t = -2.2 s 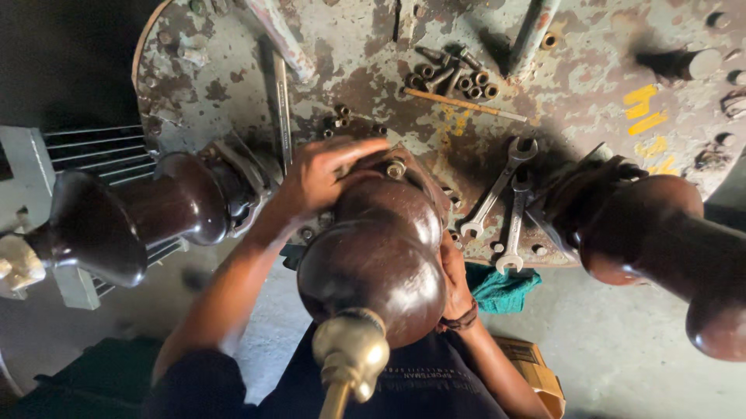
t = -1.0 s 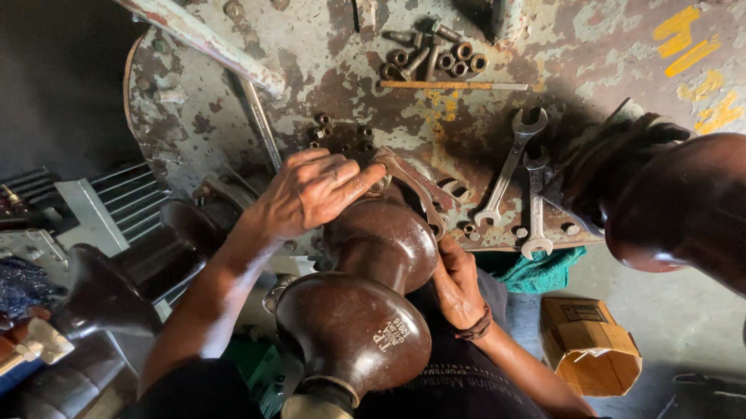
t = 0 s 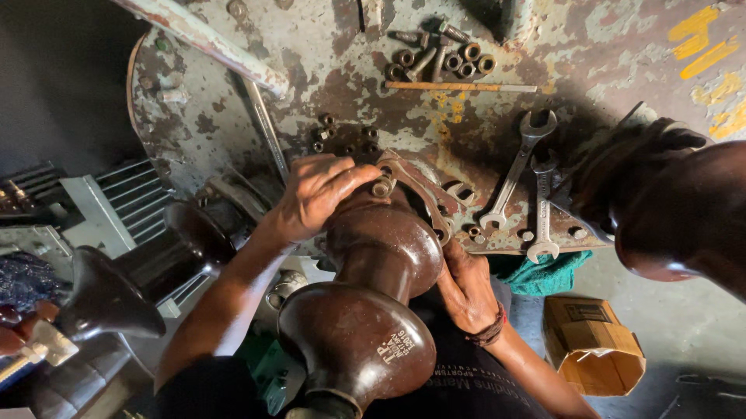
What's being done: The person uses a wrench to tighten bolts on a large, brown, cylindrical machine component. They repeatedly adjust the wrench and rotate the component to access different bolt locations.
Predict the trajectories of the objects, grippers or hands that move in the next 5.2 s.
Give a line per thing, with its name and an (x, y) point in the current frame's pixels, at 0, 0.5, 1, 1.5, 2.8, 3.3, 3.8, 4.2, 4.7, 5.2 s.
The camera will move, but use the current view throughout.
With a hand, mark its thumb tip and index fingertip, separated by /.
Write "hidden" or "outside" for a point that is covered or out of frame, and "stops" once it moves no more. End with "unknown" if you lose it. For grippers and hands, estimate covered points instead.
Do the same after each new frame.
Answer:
brown porcelain bushing with brass terminal: (365, 312) (367, 298) (377, 243) (509, 121) (579, 73) (567, 89) (586, 70) (575, 80) (550, 98) (530, 104)
left hand: (367, 181)/(375, 167) (372, 187)/(363, 158) (377, 155)/(370, 145) (360, 163)/(341, 145) (408, 121)/(377, 64) (381, 151)/(391, 122) (400, 140)/(412, 115) (402, 157)/(404, 134) (381, 130)/(407, 123) (388, 140)/(395, 123)
right hand: (433, 257)/(428, 226) (434, 252)/(426, 233) (450, 239)/(446, 204) (517, 139)/(503, 123) (557, 120)/(531, 116) (560, 123)/(541, 107) (570, 118)/(549, 97) (561, 127)/(551, 96) (540, 148)/(524, 133) (512, 167)/(496, 109)

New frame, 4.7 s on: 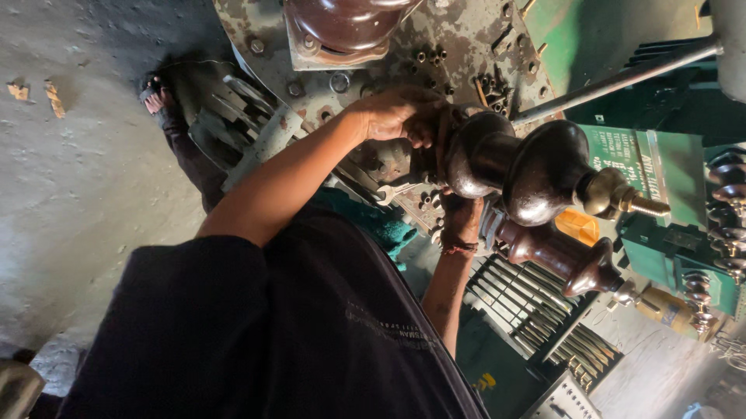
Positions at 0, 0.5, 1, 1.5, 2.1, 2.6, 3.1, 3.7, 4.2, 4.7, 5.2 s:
brown porcelain bushing with brass terminal: (528, 168) (531, 163) (533, 155) (530, 154) (523, 171) (516, 190) (520, 188) (519, 192) (519, 198) stops
left hand: (438, 105)/(449, 117) (440, 114)/(450, 111) (430, 103)/(451, 71) (441, 110)/(456, 56) (442, 121)/(449, 103) (447, 132)/(450, 124) (431, 135)/(440, 128) (428, 139)/(438, 125) (429, 150)/(445, 130) (430, 156)/(447, 145) (436, 153)/(442, 155)
right hand: (480, 188)/(460, 179) (481, 185)/(470, 155) (483, 179)/(462, 168) (484, 180)/(459, 177) (541, 127)/(536, 116) (471, 120)/(460, 111) (477, 136)/(466, 107) (485, 107)/(479, 86) (471, 109)/(461, 102) (470, 119)/(458, 101) (468, 138)/(459, 98)

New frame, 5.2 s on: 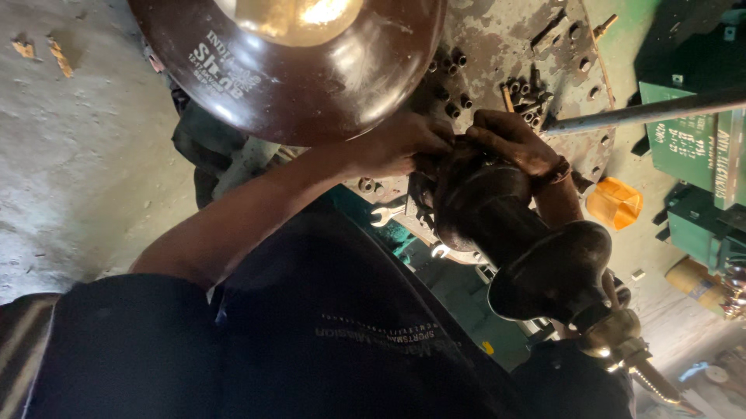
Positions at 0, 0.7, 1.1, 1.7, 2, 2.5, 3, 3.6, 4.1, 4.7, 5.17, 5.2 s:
left hand: (445, 168)/(453, 171) (446, 194)/(459, 158) (446, 182)/(455, 156) (442, 163)/(456, 168) (443, 166)/(455, 171) (444, 163)/(455, 169) (454, 169)/(465, 170) (449, 178)/(455, 172) (440, 189)/(459, 159) (443, 166)/(456, 165) (465, 179)/(466, 154) (466, 177)/(466, 154)
right hand: (474, 186)/(471, 130) (470, 191)/(477, 132) (473, 191)/(476, 129) (467, 179)/(465, 125) (459, 181)/(456, 132) (457, 139)/(452, 104) (462, 192)/(458, 156) (468, 183)/(464, 156) (466, 149)/(464, 132) (469, 154)/(467, 143) stops

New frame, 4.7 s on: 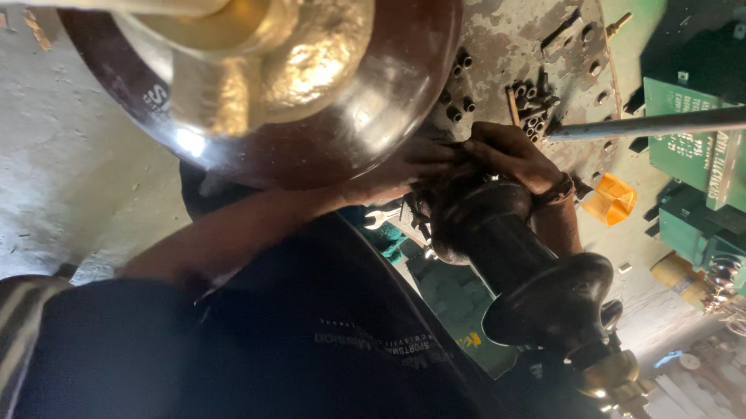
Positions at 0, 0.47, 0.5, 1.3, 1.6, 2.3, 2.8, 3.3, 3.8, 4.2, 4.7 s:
brown porcelain bushing with brass terminal: (525, 277) (527, 272) (527, 271) (444, 224) (372, 199) (353, 241) (350, 251) (343, 263) (345, 257) (352, 259) (346, 256)
left hand: (442, 167)/(455, 167) (465, 187)/(467, 159) (465, 186)/(467, 159) (489, 167)/(510, 157) (455, 155)/(474, 153) (451, 166)/(470, 162) (432, 167)/(458, 165) (428, 171)/(452, 167) (423, 171)/(453, 168) (434, 172)/(465, 171) (428, 173)/(455, 172)
right hand: (470, 161)/(469, 148) (472, 155)/(472, 148) (472, 156)/(472, 149) (496, 199)/(489, 204) (407, 216)/(398, 215) (374, 233)/(380, 205) (375, 232)/(369, 201) (366, 235)/(358, 208) (372, 233)/(365, 202) stops

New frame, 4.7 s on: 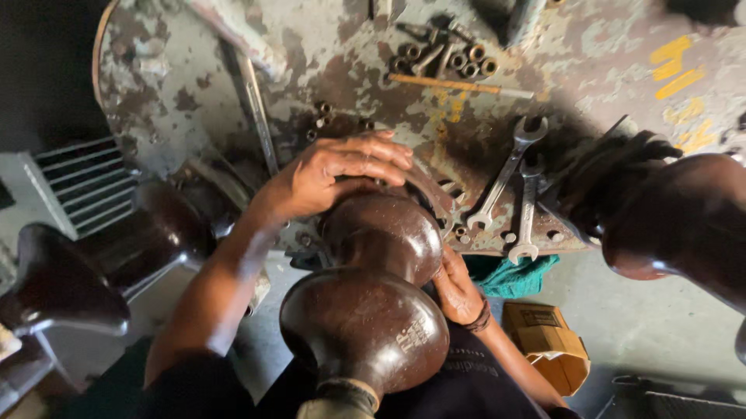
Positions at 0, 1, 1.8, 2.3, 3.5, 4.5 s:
brown porcelain bushing with brass terminal: (368, 303) (373, 305) (371, 303) (372, 304) (374, 310) (381, 247)
left hand: (385, 197)/(400, 180) (385, 201)/(403, 183) (389, 199)/(403, 180) (383, 197)/(404, 182) (376, 196)/(395, 171) (277, 183)/(293, 188)
right hand: (433, 264)/(418, 234) (436, 266)/(421, 237) (434, 265)/(416, 240) (434, 265)/(420, 237) (436, 268)/(419, 240) (445, 240)/(433, 216)

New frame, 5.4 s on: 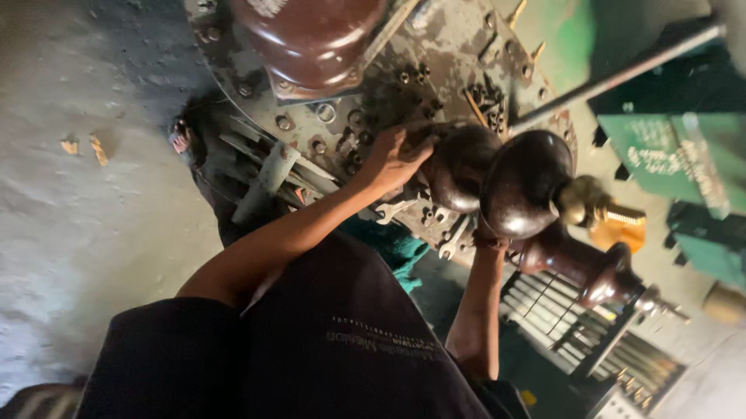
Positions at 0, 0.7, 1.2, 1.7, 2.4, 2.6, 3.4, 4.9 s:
brown porcelain bushing with brass terminal: (515, 182) (516, 182) (532, 203) (540, 221) (541, 221) (539, 218) (547, 220) (465, 162)
left hand: (433, 144)/(431, 126) (433, 139)/(436, 125) (422, 164)/(435, 138) (430, 172)/(442, 149) (429, 178)/(442, 155) (433, 170)/(446, 150) (430, 170)/(452, 147) (386, 136)/(402, 119)
right hand: (519, 167)/(525, 156) (505, 171)/(513, 159) (501, 204)/(504, 192) (502, 216)/(506, 203) (503, 222)/(512, 207) (511, 222)/(514, 205) (527, 230)/(524, 209) (452, 193)/(463, 183)

